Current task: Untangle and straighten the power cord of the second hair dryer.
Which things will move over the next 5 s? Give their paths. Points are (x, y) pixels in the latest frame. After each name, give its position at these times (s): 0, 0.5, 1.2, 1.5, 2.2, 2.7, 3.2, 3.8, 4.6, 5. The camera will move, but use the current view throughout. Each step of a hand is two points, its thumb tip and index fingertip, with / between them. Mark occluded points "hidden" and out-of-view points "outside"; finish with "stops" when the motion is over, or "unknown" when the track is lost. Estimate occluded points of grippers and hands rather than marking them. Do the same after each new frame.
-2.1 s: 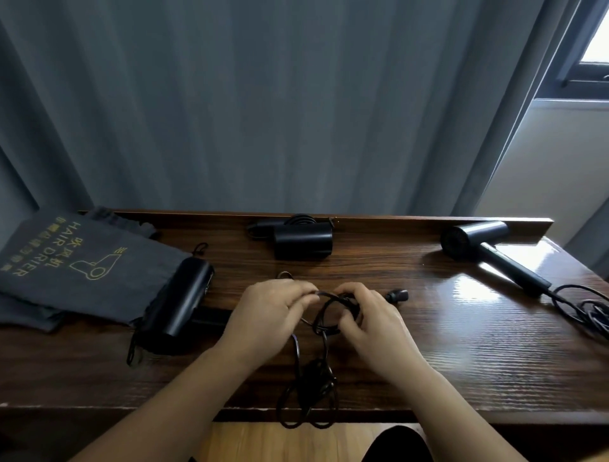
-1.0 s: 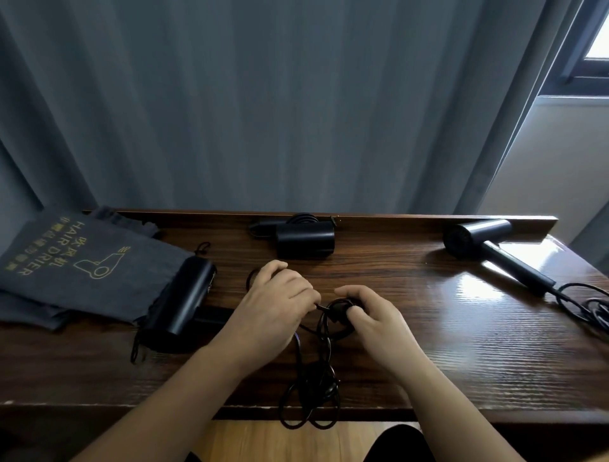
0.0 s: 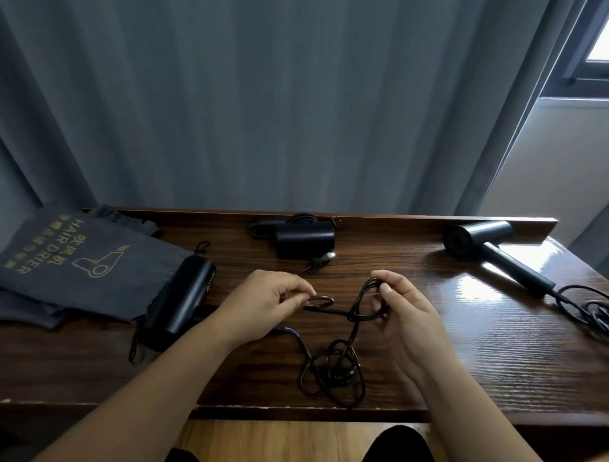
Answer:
black power cord: (353, 319) (335, 308) (316, 341) (335, 325) (327, 314) (335, 317) (329, 313) (317, 266) (328, 284) (327, 295)
left hand: (307, 293)/(317, 290) (323, 290)/(326, 293) (286, 277)/(294, 281) (318, 324)/(329, 330) (299, 295)/(312, 300) (324, 357)/(310, 333) (330, 340)/(338, 361) (238, 261)/(255, 273) (296, 290)/(308, 279) (309, 316)/(309, 279)
right hand: (380, 288)/(370, 275) (365, 276)/(352, 261) (352, 332)/(328, 330) (351, 280)/(328, 310) (344, 287)/(379, 234) (363, 269)/(345, 280) (376, 266)/(358, 270) (411, 272)/(404, 280) (361, 282)/(352, 288) (356, 290)/(347, 296)

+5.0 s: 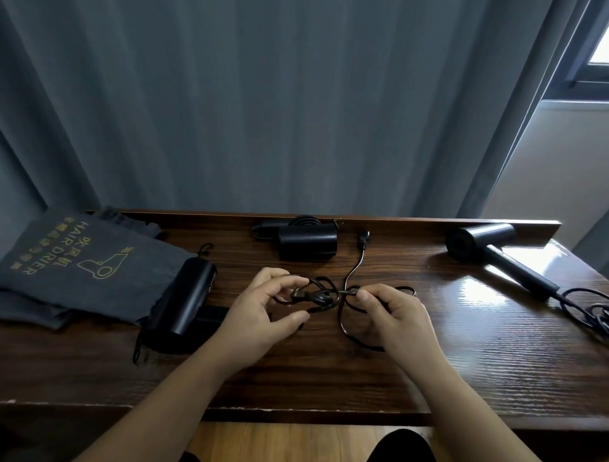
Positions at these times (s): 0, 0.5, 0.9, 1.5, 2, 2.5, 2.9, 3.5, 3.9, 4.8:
black power cord: (330, 297) (333, 313) (323, 316) (331, 308) (305, 311) (312, 322) (316, 323) (321, 331) (319, 325) (325, 330)
left hand: (312, 318)/(312, 281) (323, 337)/(310, 254) (264, 276)/(284, 268) (336, 340)/(349, 309) (227, 286)/(240, 263) (282, 313)/(295, 253) (290, 288)/(294, 295) (310, 304)/(320, 301) (282, 286)/(296, 294) (311, 294)/(332, 288)
right hand: (359, 293)/(350, 298) (345, 303)/(343, 322) (347, 309)/(334, 312) (340, 316)/(330, 320) (352, 316)/(353, 320) (341, 312)/(338, 321) (342, 319)/(340, 320) (328, 324)/(331, 316) (341, 314)/(328, 309) (358, 307)/(350, 300)

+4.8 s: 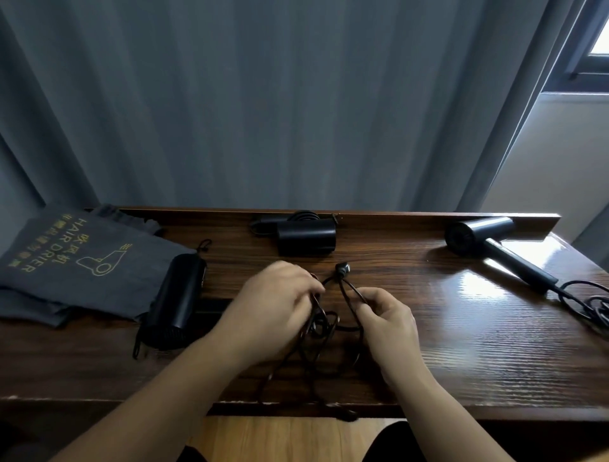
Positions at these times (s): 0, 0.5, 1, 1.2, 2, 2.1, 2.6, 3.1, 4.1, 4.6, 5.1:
black power cord: (324, 324) (333, 327) (331, 337) (324, 327) (321, 307) (321, 308) (324, 308) (307, 287) (334, 305) (329, 299) (332, 310)
left hand: (309, 288)/(330, 282) (336, 297)/(334, 308) (330, 311)/(328, 323) (315, 293)/(326, 305) (198, 247)/(204, 245) (215, 254)/(219, 258) (292, 297)/(302, 296) (188, 215)/(199, 216) (319, 294)/(334, 262) (289, 274)/(301, 269) (318, 295)/(312, 296)
right hand: (357, 301)/(349, 294) (349, 307)/(343, 299) (363, 289)/(363, 297) (368, 290)/(364, 299) (381, 301)/(387, 300) (381, 302)/(386, 295) (346, 316)/(343, 304) (339, 346)/(351, 346) (335, 309)/(341, 298) (371, 279)/(366, 289) (355, 283)/(344, 296)

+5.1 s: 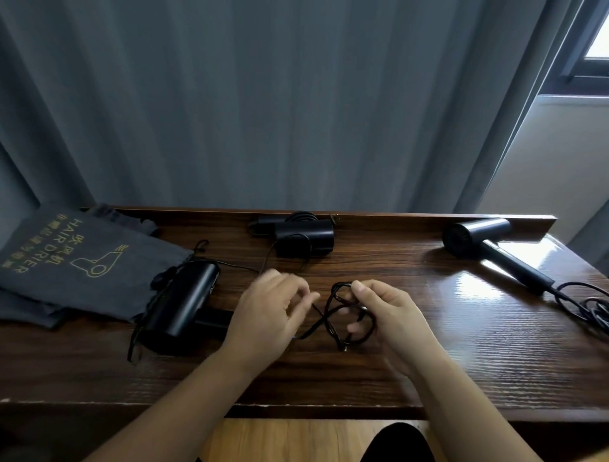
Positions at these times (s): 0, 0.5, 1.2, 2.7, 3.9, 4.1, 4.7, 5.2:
black power cord: (330, 311) (327, 314) (325, 290) (312, 303) (319, 289) (323, 304) (336, 308) (331, 313)
left hand: (316, 296)/(310, 297) (319, 313)/(316, 303) (306, 305)/(309, 309) (293, 287)/(300, 291) (297, 285)/(304, 287) (284, 277)/(288, 279) (273, 283)/(280, 282) (287, 276)/(290, 277)
right hand: (353, 284)/(342, 298) (352, 281)/(354, 283) (341, 314)/(339, 316) (321, 312)/(325, 305) (320, 307)/(324, 275) (340, 286)/(343, 292) (426, 231)/(421, 247) (322, 322)/(326, 281)

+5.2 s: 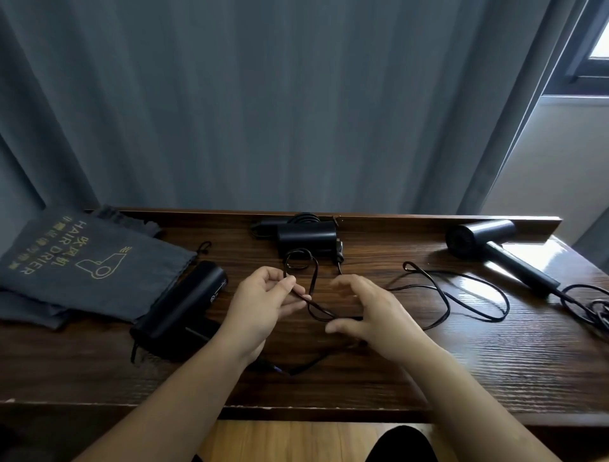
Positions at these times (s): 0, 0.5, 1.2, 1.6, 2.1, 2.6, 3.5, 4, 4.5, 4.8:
black power cord: (333, 315) (326, 316) (318, 306) (317, 307) (326, 302) (328, 298) (321, 306) stops
left hand: (289, 278)/(292, 279) (290, 285)/(288, 249) (297, 273)/(298, 288) (293, 280)/(303, 278) (311, 296)/(313, 262) (305, 289)/(313, 283) (293, 286)/(298, 277) (281, 284)/(288, 275) (278, 282)/(281, 273) (296, 288)/(304, 276)
right hand: (324, 325)/(328, 283) (330, 317)/(320, 319) (316, 320)/(320, 281) (323, 300)/(322, 316) (346, 280)/(350, 288) (339, 287)/(338, 291) (323, 321)/(328, 312) (332, 312)/(338, 315) (336, 317)/(345, 307) (336, 307)/(340, 307)

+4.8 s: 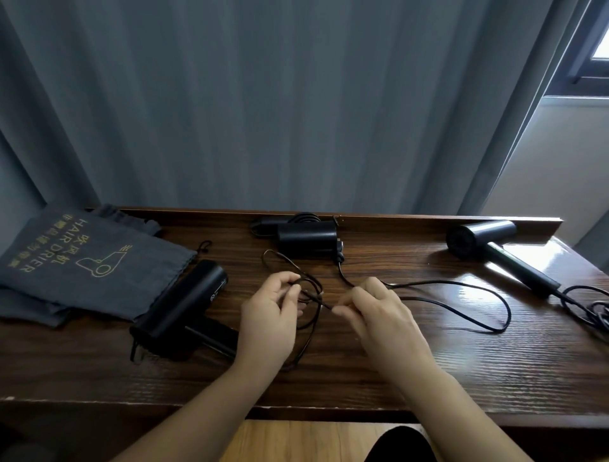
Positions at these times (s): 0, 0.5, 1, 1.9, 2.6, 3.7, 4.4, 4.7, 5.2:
black power cord: (321, 302) (330, 308) (324, 297) (333, 332) (321, 352) (322, 337) (325, 333) (324, 330) (326, 317)
left hand: (296, 287)/(304, 276) (311, 301)/(319, 291) (286, 284)/(300, 277) (306, 307)/(321, 308) (305, 314)/(320, 319) (293, 303)/(301, 309) (280, 292)/(296, 297) (298, 302)/(311, 310) (303, 300)/(319, 309)
right hand: (336, 307)/(340, 307) (330, 320)/(339, 316) (352, 307)/(341, 300) (333, 271)/(330, 270) (327, 294)/(299, 270) (338, 264)/(336, 261) (343, 271)/(311, 237) (315, 274)/(312, 274) (383, 244)/(375, 233)

